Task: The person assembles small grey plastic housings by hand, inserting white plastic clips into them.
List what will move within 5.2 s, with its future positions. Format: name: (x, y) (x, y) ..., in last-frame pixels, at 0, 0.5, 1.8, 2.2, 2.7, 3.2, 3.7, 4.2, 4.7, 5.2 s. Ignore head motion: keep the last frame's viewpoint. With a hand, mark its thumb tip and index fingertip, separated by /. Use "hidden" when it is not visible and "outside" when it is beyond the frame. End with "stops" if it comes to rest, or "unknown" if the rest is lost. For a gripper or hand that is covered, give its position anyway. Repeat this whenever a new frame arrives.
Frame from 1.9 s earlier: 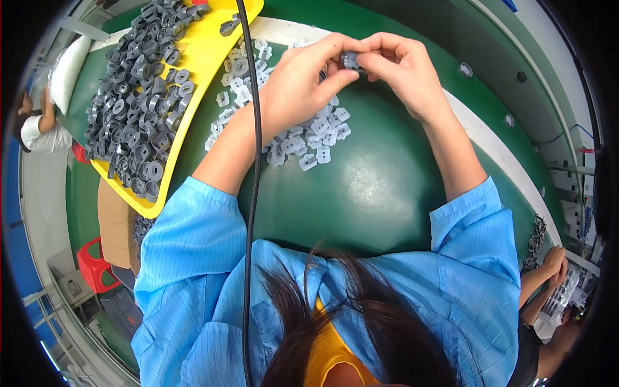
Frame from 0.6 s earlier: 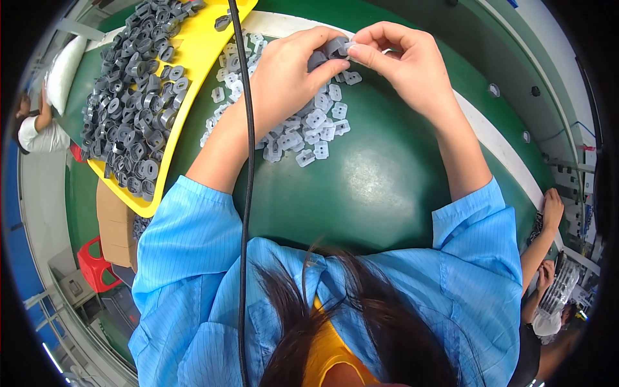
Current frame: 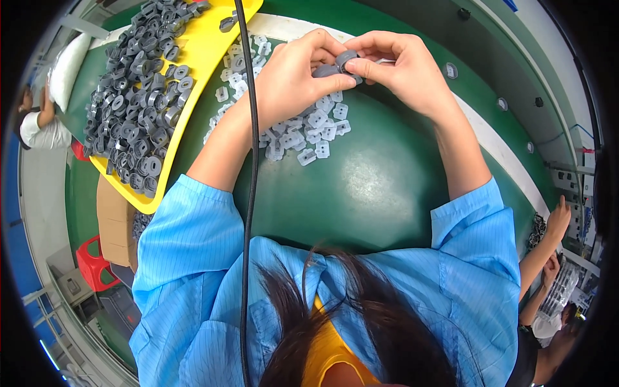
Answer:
grey plastic housing: (347, 62) (353, 63) (455, 67) stops
grey plastic housing: (325, 71) (325, 61) (326, 58) (330, 53) (341, 66) (341, 71) (368, 48) (489, 79) stops
white plastic clip: hidden hidden (366, 86) (358, 58) (348, 65) hidden hidden hidden hidden hidden
white plastic clip: hidden hidden hidden hidden hidden hidden hidden (349, 44) (370, 43) (349, 43)
left hand: (349, 80)/(341, 55) (333, 74)/(336, 50) (332, 71)/(339, 35) (339, 71)/(341, 25) (346, 79)/(367, 29) (354, 82)/(380, 34) (303, 31)/outside (234, 13)/(236, 1) (317, 29)/(336, 29) (329, 38)/(346, 40)
right hand: (349, 62)/(351, 52) (355, 68)/(356, 58) (371, 91)/(377, 78) (363, 71)/(367, 68) (357, 69)/(365, 61) (359, 66)/(355, 61) (380, 48)/(375, 38) (369, 45)/(364, 36) (374, 40)/(370, 41) (357, 44)/(353, 43)

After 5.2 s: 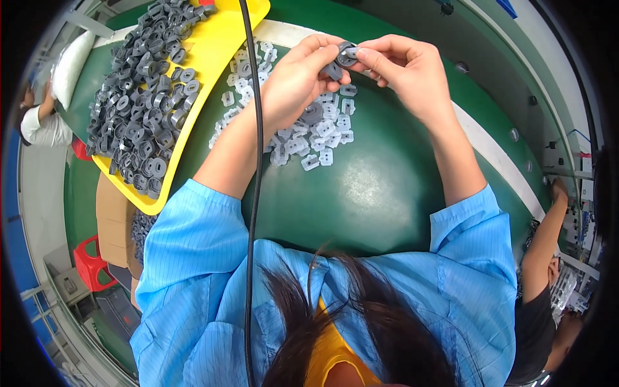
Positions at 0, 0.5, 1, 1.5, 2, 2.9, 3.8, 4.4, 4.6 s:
grey plastic housing: (311, 113) (311, 113) (311, 113) (311, 113) (311, 113) hidden hidden (317, 119) (325, 101)
grey plastic housing: (347, 53) (354, 66) (350, 54) (359, 73) (410, 45) (532, 160) stops
grey plastic housing: (332, 71) (337, 83) (335, 72) (340, 86) (328, 53) (346, 58) (362, 78) (415, 50) (426, 58)
white plastic clip: hidden hidden hidden hidden hidden (346, 57) (359, 79) hidden hidden
left hand: (333, 46)/(349, 49) (346, 55)/(352, 60) (338, 47)/(348, 52) (353, 62)/(355, 66) (328, 48)/(336, 46) (352, 72)/(339, 46) (353, 92)/(368, 68) (291, 118)/(332, 106) (318, 106)/(335, 86)
right hand: (360, 54)/(356, 52) (357, 63)/(354, 56) (360, 60)/(365, 53) (365, 72)/(360, 69) (408, 48)/(412, 42) (355, 57)/(356, 54) (366, 77)/(358, 72) (414, 46)/(420, 34) (379, 68)/(381, 62)

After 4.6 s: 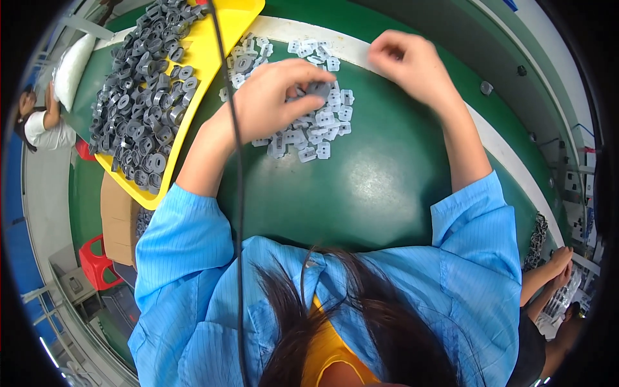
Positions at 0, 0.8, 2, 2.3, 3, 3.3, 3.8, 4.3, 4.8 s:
grey plastic housing: (318, 90) (337, 52) (340, 52) (341, 55) (353, 67) (361, 76) (398, 58) (439, 43) (439, 43)
grey plastic housing: (423, 47) (501, 121) stops
grey plastic housing: hidden hidden hidden hidden hidden hidden hidden (226, 39) (310, 62)
left hand: (314, 97)/(330, 76) (353, 69)/(336, 42) (351, 72)/(345, 45) (353, 73)/(348, 47) (354, 86)/(370, 60) (363, 91)/(378, 62) (171, 104)/(173, 62) (242, 49)/(244, 13) (322, 70)/(323, 31)
right hand: (376, 58)/(378, 52) (347, 46)/(347, 44) (354, 58)/(359, 53) (356, 58)/(360, 53) (362, 72)/(355, 61) (374, 73)/(361, 64) (404, 34)/(405, 15) (348, 67)/(346, 55) (369, 70)/(361, 55)

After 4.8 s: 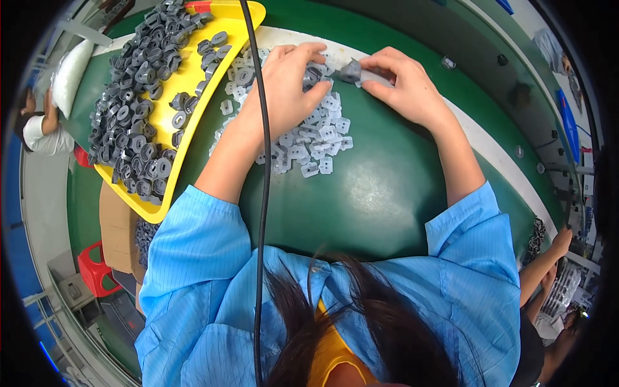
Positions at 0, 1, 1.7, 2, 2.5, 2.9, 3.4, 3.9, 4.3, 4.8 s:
grey plastic housing: (311, 75) (397, 138) (338, 70) (338, 74) (349, 82) (339, 71) (335, 67) (345, 76) (351, 82) (350, 84)
white plastic clip: hidden (361, 69) (348, 72) hidden hidden hidden (340, 67) hidden hidden hidden
left hand: (323, 84)/(324, 44) (391, 151)/(398, 122) (342, 84)/(332, 57) (347, 80)/(336, 58) (349, 88)/(350, 66) (342, 78)/(336, 56) (338, 72)/(328, 54) (344, 79)/(342, 60) (347, 86)/(351, 65) (352, 96)/(358, 72)
right hand: (369, 83)/(361, 67) (381, 61)/(377, 50) (350, 69)/(352, 67) (350, 68)/(350, 64) (354, 76)/(352, 74) (353, 71)/(357, 60) (351, 72)/(350, 67) (353, 82)/(358, 77) (352, 75)/(349, 72) (359, 86)/(358, 83)

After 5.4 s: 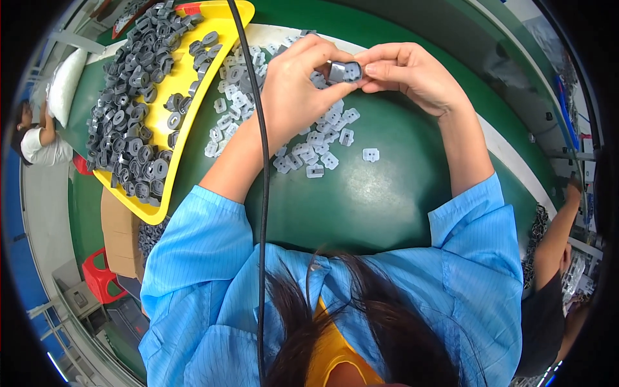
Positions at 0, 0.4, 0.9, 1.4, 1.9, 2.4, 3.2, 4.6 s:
grey plastic housing: (345, 72) (346, 75) (366, 55) (516, 120) stops
grey plastic housing: (318, 80) (323, 84) (333, 64) (328, 59) (337, 60) (339, 64) (383, 58) (496, 110)
white plastic clip: hidden hidden (348, 114) (350, 116) (343, 58) (342, 64) hidden hidden
white plastic clip: (370, 155) (370, 155) (370, 155) (370, 155) (370, 155) (370, 155) (370, 155) (356, 90)
left hand: (349, 84)/(350, 60) (348, 83)/(351, 60) (353, 77)/(346, 48) (342, 74)/(332, 49) (351, 72)/(336, 50) (351, 74)/(343, 52) (332, 64)/(345, 33) (340, 66)/(330, 41)
right hand: (364, 69)/(353, 64) (358, 76)/(351, 65) (374, 53)/(369, 44) (361, 120)/(353, 112) (347, 57)/(348, 55) (348, 59)/(347, 59) (388, 57)/(382, 51) (363, 86)/(369, 86)

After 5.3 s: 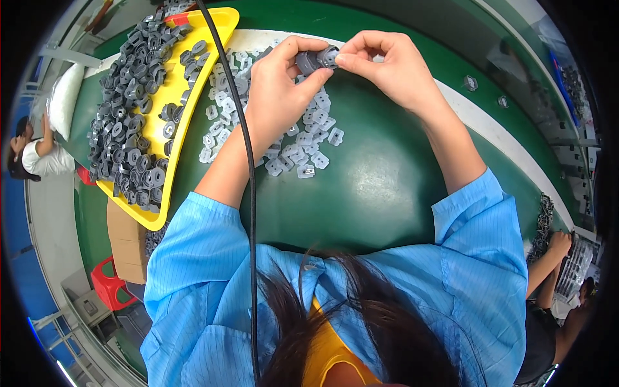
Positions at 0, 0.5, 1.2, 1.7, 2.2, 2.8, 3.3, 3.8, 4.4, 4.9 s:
grey plastic housing: (327, 56) (327, 55) (356, 43) (467, 75) stops
grey plastic housing: (307, 63) (306, 62) (294, 70) (309, 64) (315, 74) (336, 79) (399, 35) (439, 57) stops
grey plastic housing: hidden hidden hidden hidden (257, 54) (257, 54) (272, 55) (317, 62) (322, 59) (324, 56)
grey plastic housing: hidden hidden hidden hidden (256, 74) (256, 74) (277, 70) (299, 67) (304, 69) (305, 70)
white plastic clip: (336, 136) (336, 136) (336, 136) (335, 138) (343, 112) (354, 80) hidden hidden hidden hidden
white plastic clip: hidden hidden hidden hidden hidden hidden hidden hidden (347, 113) (334, 54)
left hand: (329, 71)/(324, 47) (332, 71)/(325, 45) (321, 77)/(317, 49) (325, 80)/(323, 55) (338, 81)/(326, 57) (356, 94)/(348, 70) (280, 56)/(262, 49) (326, 69)/(318, 51) (331, 73)/(322, 46) (333, 71)/(320, 46)
right hand: (341, 58)/(346, 59) (336, 58)/(343, 51) (362, 47)/(359, 40) (341, 137)/(349, 125) (336, 71)/(341, 67) (353, 79)/(344, 72) (402, 37)/(404, 29) (341, 132)/(350, 114) (358, 110)/(361, 101) (339, 58)/(342, 58)

